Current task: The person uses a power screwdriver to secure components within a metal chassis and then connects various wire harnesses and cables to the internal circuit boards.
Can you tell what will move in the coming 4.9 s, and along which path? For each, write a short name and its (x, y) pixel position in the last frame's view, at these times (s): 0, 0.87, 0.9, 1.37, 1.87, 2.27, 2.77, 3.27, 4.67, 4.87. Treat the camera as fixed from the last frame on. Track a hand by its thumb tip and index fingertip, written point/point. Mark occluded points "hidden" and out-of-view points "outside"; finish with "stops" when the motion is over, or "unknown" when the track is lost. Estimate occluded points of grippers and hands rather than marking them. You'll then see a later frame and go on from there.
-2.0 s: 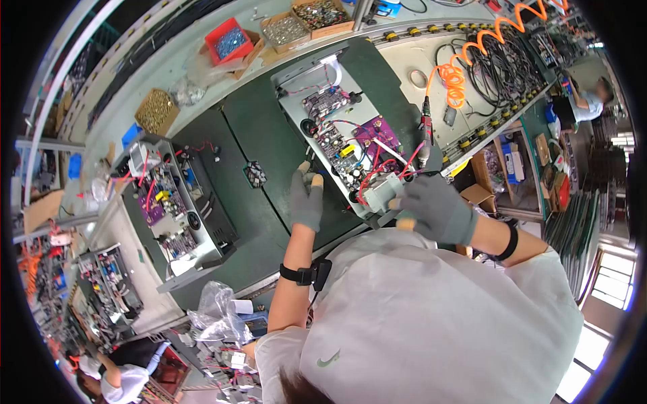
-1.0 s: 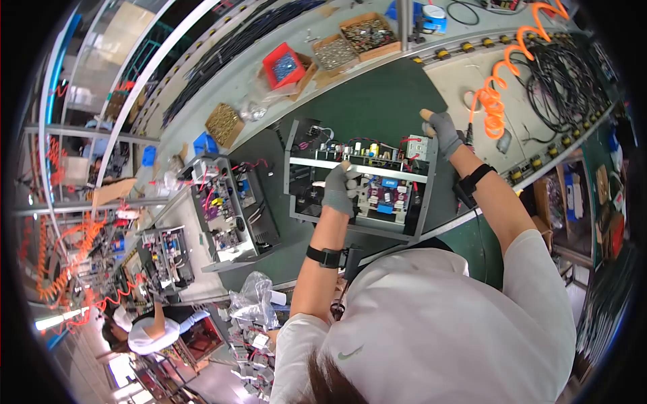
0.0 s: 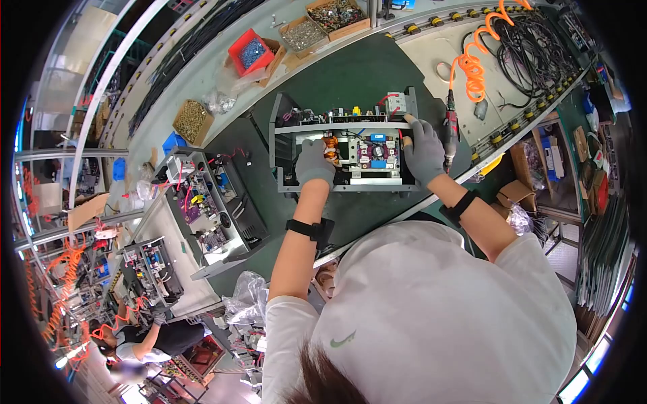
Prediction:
grey metal chassis with circuit boards: (346, 146) (346, 145) (346, 145) (346, 145) (346, 145) (346, 145) (343, 145) (355, 142) (411, 108) (402, 113)
dark green work pallet: (354, 136) (354, 136) (354, 136) (354, 136) (354, 136) (354, 136) (354, 136) (353, 142) (405, 109) (398, 112)
left hand: (329, 160)/(321, 149) (358, 146)/(347, 138) (359, 145)/(348, 138) (360, 153)/(349, 142) (347, 143)/(341, 139) (355, 138)/(346, 137) (312, 159)/(293, 146) (309, 172)/(286, 167) (326, 212)/(324, 199) (325, 202)/(321, 195)
right hand: (411, 139)/(412, 117) (411, 140)/(412, 121) (411, 140)/(412, 121) (411, 141)/(413, 122) (411, 141)/(414, 122) (411, 142)/(412, 122) (409, 149)/(422, 121) (433, 148)/(435, 118) (477, 124)/(480, 117) (470, 129)/(473, 119)

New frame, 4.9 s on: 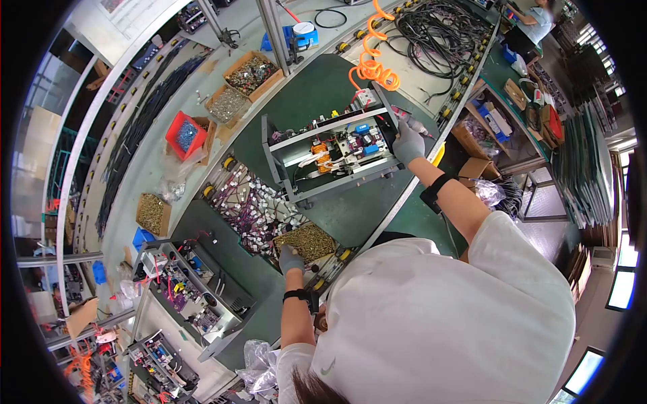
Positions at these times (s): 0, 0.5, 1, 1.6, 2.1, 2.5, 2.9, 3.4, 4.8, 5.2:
grey metal chassis with circuit boards: (332, 149) (324, 161) stops
red power screwdriver: (412, 123) (412, 123) (391, 113) (412, 115) (447, 127) (416, 141) (407, 137) (408, 131) (381, 86) (337, 98)
dark green work pallet: (329, 149) (320, 159) (320, 163) (325, 164) stops
cardboard box of brass screws: (306, 243) (298, 248) (292, 247) stops
left hand: (295, 253)/(289, 249) (288, 253)/(292, 251) (306, 235)/(306, 230) (316, 234)/(313, 228) (330, 205)/(342, 206) (346, 196)/(357, 199) (341, 199)/(352, 203) (342, 188)/(349, 190) (314, 161)/(315, 151) (315, 161)/(316, 153)
right hand: (399, 137)/(399, 127) (413, 148)/(420, 127) (410, 148)/(414, 141) (409, 146)/(411, 132) (450, 133)/(438, 124) (409, 146)/(398, 133) (399, 142)/(389, 130) (400, 134)/(389, 120) (369, 81)/(362, 74) (330, 105)/(327, 96)

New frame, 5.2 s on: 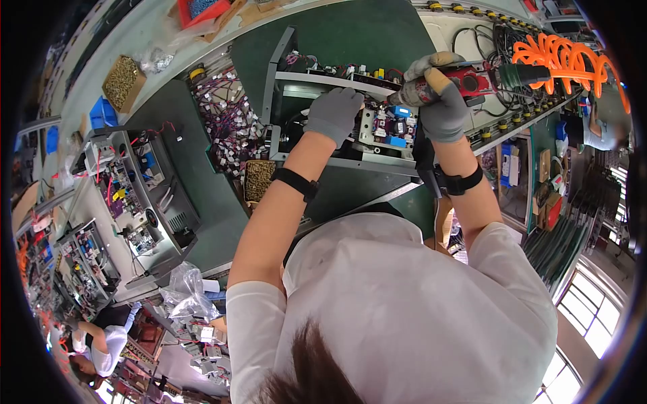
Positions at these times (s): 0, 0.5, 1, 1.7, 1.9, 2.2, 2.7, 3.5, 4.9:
red power screwdriver: (460, 84) (446, 87) (434, 79) (486, 151) (476, 182) (455, 197) (435, 212) (424, 235) (461, 235)
left hand: (350, 109)/(356, 100) (352, 108)/(357, 100) (354, 107)/(358, 99) (230, 161)/(226, 155) (265, 212)/(260, 213) (261, 220)/(255, 217) (263, 213)/(241, 205) (269, 210)/(261, 195) (226, 222)/(229, 218)
right hand: (433, 76)/(436, 62) (413, 78)/(422, 64) (395, 76)/(403, 66) (498, 144)/(491, 122) (497, 174)/(489, 153) (471, 185)/(465, 167) (429, 205)/(429, 185) (416, 228)/(419, 209) (447, 233)/(454, 213)

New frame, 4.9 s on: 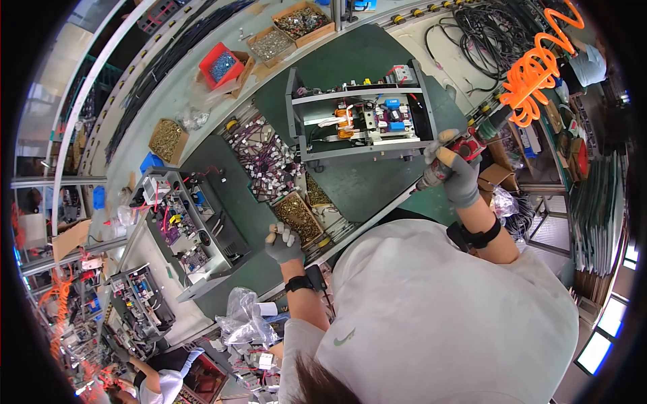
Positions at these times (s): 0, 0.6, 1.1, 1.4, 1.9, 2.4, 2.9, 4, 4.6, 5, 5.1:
red power screwdriver: (458, 153) (469, 152) (492, 145) (480, 147) (479, 132) (464, 98) (424, 88) (402, 105) (400, 98) (458, 88) (469, 91)
left hand: (274, 231)/(276, 228) (356, 186)/(346, 186) (379, 163)/(387, 169) (385, 165)/(394, 171) (380, 157)/(391, 164) (357, 133)/(358, 129) (351, 133)/(354, 132) (352, 133)/(357, 133) (353, 123)/(349, 118) (370, 139)/(377, 133) (377, 135)/(387, 133)
right hand: (445, 154)/(443, 138) (458, 152)/(458, 136) (489, 139)/(484, 122) (480, 144)/(475, 125) (477, 126)/(470, 113) (455, 92)/(452, 82) (408, 87)/(409, 76) (376, 113)/(379, 102) (379, 104)/(380, 91) (449, 83)/(447, 71) (461, 84)/(456, 72)

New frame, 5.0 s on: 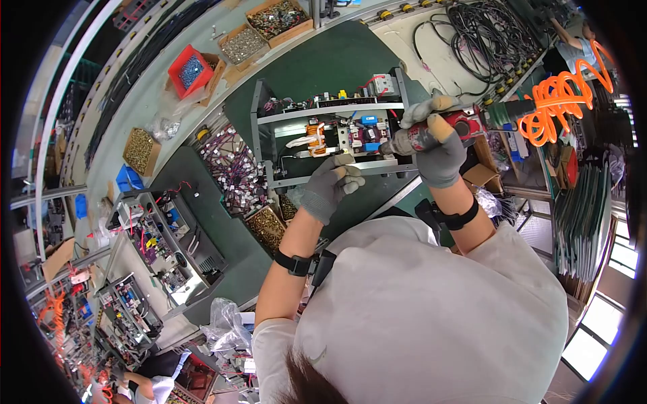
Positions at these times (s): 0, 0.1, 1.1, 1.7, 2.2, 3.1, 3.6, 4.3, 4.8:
red power screwdriver: (445, 129) (457, 134) (454, 135) (455, 115) (432, 105) (408, 109) (387, 104) (382, 111) (464, 126)
left hand: (341, 167)/(349, 159) (349, 163)/(360, 159) (354, 141)/(373, 153) (355, 128)/(355, 137) (349, 143)/(350, 140) (343, 128)/(355, 120) (339, 126)/(346, 123) (343, 126)/(346, 123) (349, 169)/(353, 157)
right hand: (434, 123)/(434, 106) (449, 124)/(445, 108) (456, 126)/(451, 108) (443, 104)/(445, 93) (414, 98)/(418, 88) (378, 114)/(382, 96) (358, 116)/(360, 99) (349, 121)/(353, 106) (441, 122)/(445, 104)

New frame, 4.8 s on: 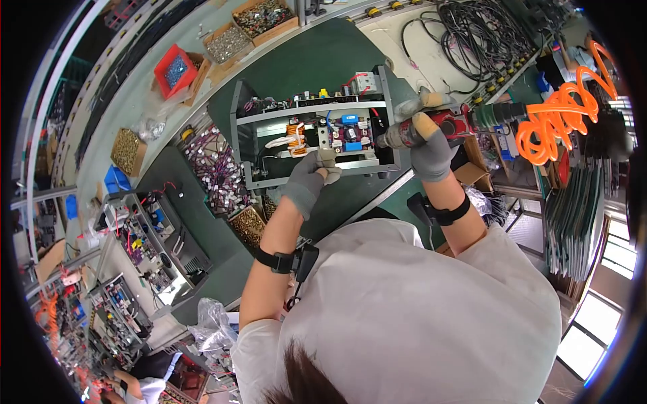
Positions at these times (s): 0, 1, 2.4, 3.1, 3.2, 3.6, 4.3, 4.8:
red power screwdriver: (445, 125) (472, 159) (461, 108) (437, 111) (434, 113) (422, 120) (414, 113) (402, 110)
left hand: (328, 169)/(333, 157) (357, 159)/(358, 146) (364, 121)/(365, 116) (357, 113)/(365, 104) (358, 110)/(368, 98) (361, 105)/(382, 94) (366, 112)/(373, 98) (366, 111)/(373, 96)
right hand: (420, 121)/(424, 102) (471, 152)/(471, 128) (456, 98)/(456, 87) (414, 103)/(423, 91) (409, 105)/(419, 93) (390, 118)/(397, 104) (380, 110)/(386, 99) (370, 114)/(380, 98)

